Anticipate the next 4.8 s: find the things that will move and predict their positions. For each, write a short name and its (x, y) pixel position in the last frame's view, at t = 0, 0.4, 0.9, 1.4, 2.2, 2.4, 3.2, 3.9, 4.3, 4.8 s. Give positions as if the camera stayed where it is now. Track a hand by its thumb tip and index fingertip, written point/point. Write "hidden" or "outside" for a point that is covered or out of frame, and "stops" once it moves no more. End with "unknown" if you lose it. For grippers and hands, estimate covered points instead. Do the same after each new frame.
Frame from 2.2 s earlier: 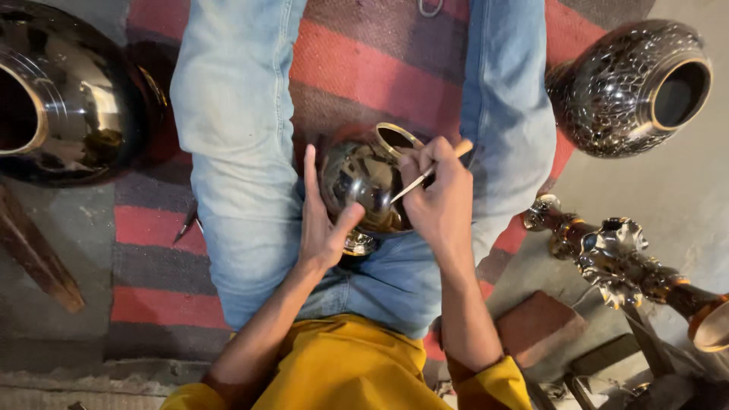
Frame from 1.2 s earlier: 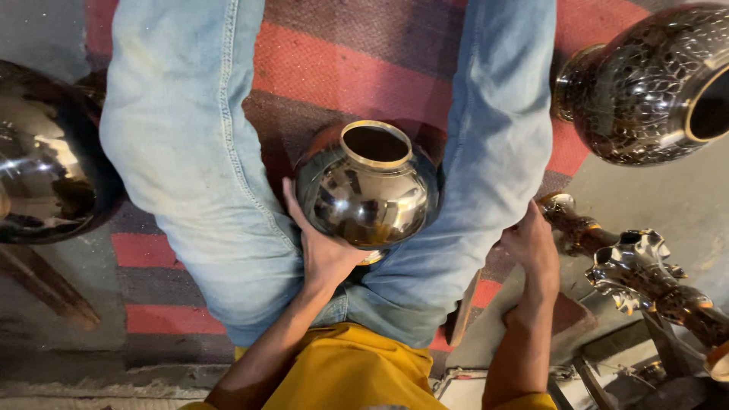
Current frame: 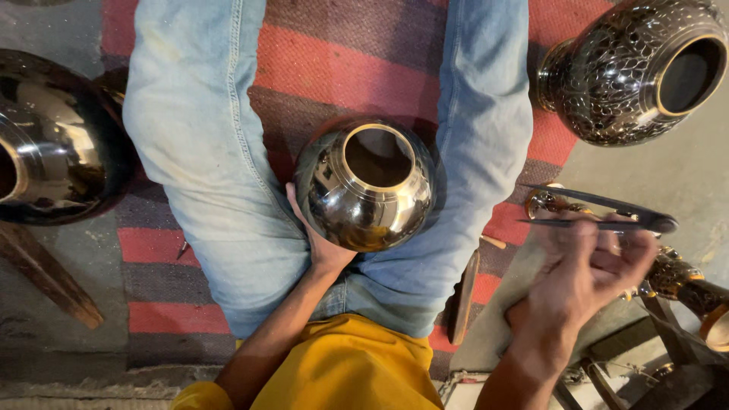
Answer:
small glossy dark brass vase: (364, 186) (366, 186) (370, 185) (374, 184) (377, 181) (376, 176) (367, 160) (373, 152) (371, 178) (375, 182)
wooden-handled engraving tool: (487, 239) (487, 239) (487, 239) (487, 239) (487, 239) (487, 239) (534, 237) (592, 234) (456, 137) (453, 165)
large metal divider compass: (604, 213) (466, 198) (461, 201) (436, 202) (436, 192) (575, 184) (528, 174) stops
left hand: (387, 212)/(300, 166) (385, 212)/(321, 163) (390, 217)/(297, 171) (392, 217)/(291, 173) (396, 217)/(292, 171) (391, 213)/(291, 169) (390, 205)/(286, 159) (397, 223)/(296, 167) (396, 244)/(302, 193) (396, 249)/(308, 200)
right hand: (584, 233)/(626, 234) (446, 207)/(481, 187) (438, 208)/(476, 188) (423, 212)/(448, 198) (429, 206)/(438, 190) (555, 199)/(584, 180) (486, 222)/(495, 228) (583, 208)/(587, 212) (439, 160)/(533, 99) (420, 173)/(427, 167)

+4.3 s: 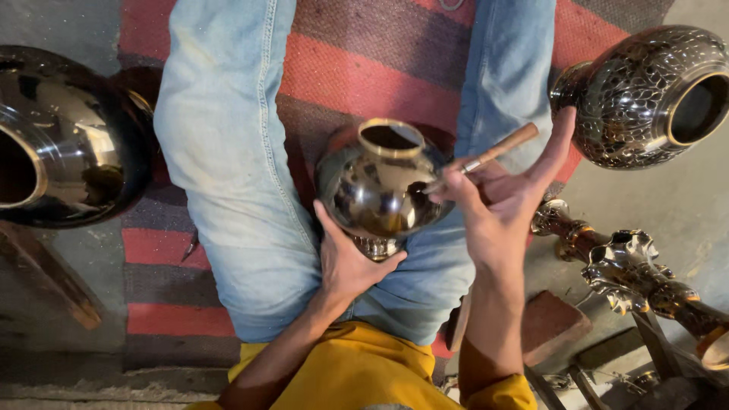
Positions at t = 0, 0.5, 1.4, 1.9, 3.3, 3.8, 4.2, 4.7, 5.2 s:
small glossy dark brass vase: (380, 186) (383, 190) (384, 193) (384, 191) (385, 183) (385, 181) (385, 178) (386, 166) (390, 165)
wooden-handled engraving tool: (482, 158) (475, 188) (469, 184) (470, 188) (467, 217) (463, 229) (460, 232) (468, 191) (472, 203)
left hand: (403, 252)/(311, 198) (401, 257)/(315, 205) (405, 258)/(318, 208) (405, 257)/(315, 206) (404, 251)/(313, 196) (406, 247)/(312, 193) (405, 248)/(314, 188) (407, 242)/(315, 173) (407, 243)/(315, 173)
right hand: (456, 176)/(551, 122) (434, 186)/(442, 181) (421, 176)/(431, 175) (421, 185)/(430, 184) (423, 211)/(426, 207) (420, 219)/(421, 215) (415, 219)/(419, 219) (424, 185)/(428, 185) (429, 193)/(432, 193)

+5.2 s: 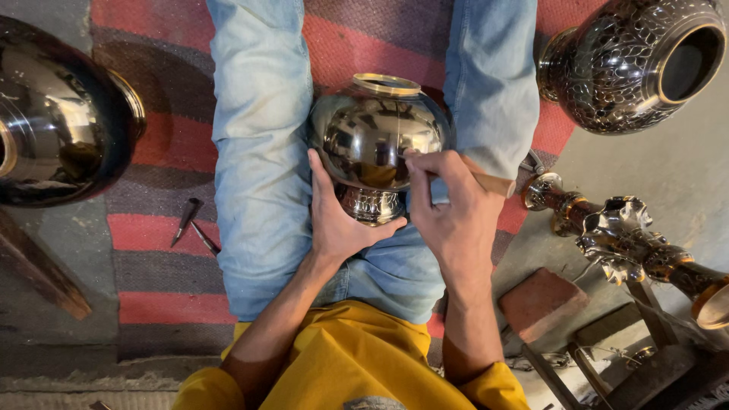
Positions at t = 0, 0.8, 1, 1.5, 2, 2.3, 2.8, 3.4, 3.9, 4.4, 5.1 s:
small glossy dark brass vase: (379, 141) (380, 140) (379, 139) (381, 135) (382, 132) (381, 129) stops
wooden-handled engraving tool: (462, 172) (462, 176) (461, 175) (461, 169) (459, 174) (458, 176) (455, 178) (453, 181) (446, 194) (444, 197) (438, 194)
left hand: (400, 222)/(304, 152) (405, 221)/(306, 144) (407, 221)/(307, 141) (409, 218)/(307, 132) (408, 217)/(309, 128) (407, 217)/(308, 121) (406, 213)/(310, 117) (404, 210)/(310, 114) (402, 207)/(312, 112) (404, 205)/(314, 113) (399, 208)/(307, 122)
right hand: (417, 161)/(421, 160) (415, 158)/(420, 158) (415, 157)/(420, 158) (416, 152)/(421, 154) (416, 156)/(419, 156) (413, 153)/(419, 152) (413, 155)/(417, 154) (413, 157)/(415, 157) (411, 165)/(411, 168) (411, 168)/(411, 171) (405, 183)/(405, 183)

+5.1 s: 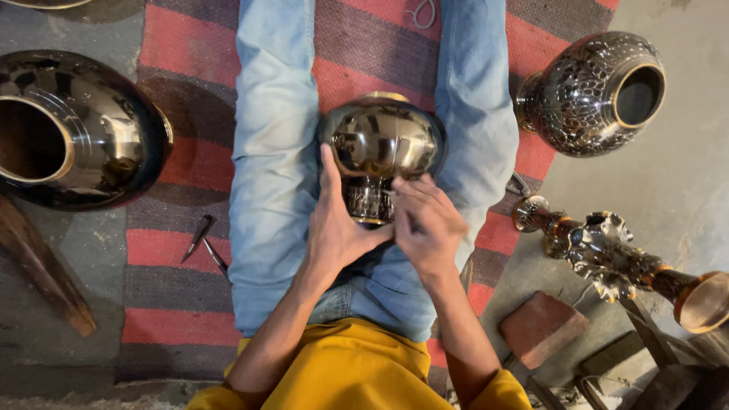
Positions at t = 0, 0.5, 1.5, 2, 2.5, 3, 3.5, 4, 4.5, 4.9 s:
small glossy dark brass vase: (380, 149) (367, 186) (365, 185) (363, 190) (368, 187) (371, 188) (374, 189) stops
wooden-handled engraving tool: (433, 210) (448, 171) (464, 214) (546, 229) (551, 228) (445, 208) (449, 206) stops
left hand: (398, 225)/(316, 147) (387, 256)/(310, 193) (385, 229)/(293, 175) (383, 239)/(298, 173) (387, 223)/(300, 163) (390, 222)/(304, 166) (394, 228)/(310, 169) stops
right hand: (403, 200)/(403, 199) (423, 165)/(432, 164) (436, 209)/(446, 207) (511, 222)/(511, 220) (516, 203)/(521, 201) (403, 203)/(411, 197) (406, 198)/(411, 190) (405, 195)/(411, 192) (410, 204)/(413, 199) (410, 203)/(414, 199)

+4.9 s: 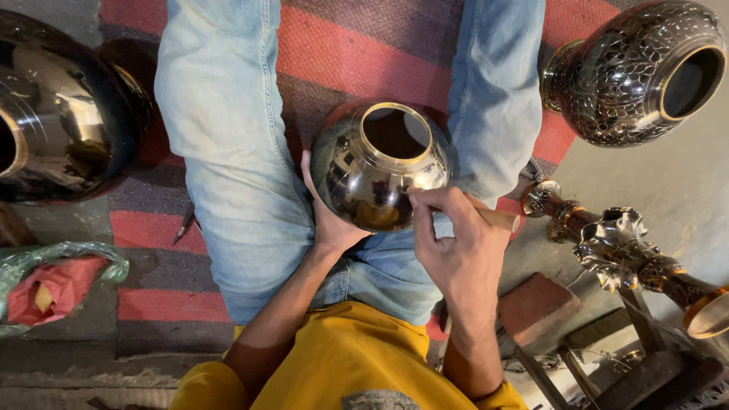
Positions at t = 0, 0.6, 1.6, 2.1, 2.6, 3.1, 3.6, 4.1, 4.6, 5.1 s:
small glossy dark brass vase: (382, 167) (370, 163) (367, 165) hidden hidden hidden hidden hidden (364, 158) (376, 146)
wooden-handled engraving tool: (466, 210) (524, 207) hidden hidden hidden hidden hidden hidden hidden hidden
large metal divider compass: (531, 171) (531, 171) (583, 193) (496, 146) (484, 137) (487, 145) (464, 147) (492, 134) (532, 160) (527, 153)
right hand: (420, 200)/(425, 196) (498, 197)/(502, 195) (572, 196)/(581, 181) (479, 143)/(484, 139) (475, 140)/(478, 134) (472, 145)/(477, 136) (454, 150)/(460, 141) (475, 146)/(481, 132) (537, 146)/(527, 155) (514, 182)/(518, 173)

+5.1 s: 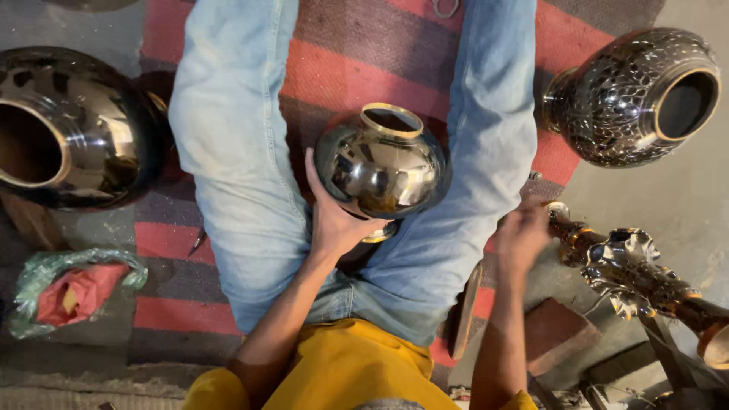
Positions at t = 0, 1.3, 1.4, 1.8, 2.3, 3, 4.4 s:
wooden-handled engraving tool: hidden (465, 179) (462, 178) (460, 174) (464, 173) (463, 179) (459, 212)
left hand: (391, 217)/(306, 149) (401, 243)/(320, 182) (403, 243)/(321, 179) (405, 242)/(323, 181) (406, 241)/(325, 180) (405, 238)/(325, 177) (405, 235)/(328, 170)
right hand: (521, 203)/(525, 195) (423, 170)/(431, 168) (422, 169)/(429, 168) (424, 167)/(427, 164) (423, 169)/(430, 168) (423, 173)/(428, 172) (417, 202)/(422, 199)

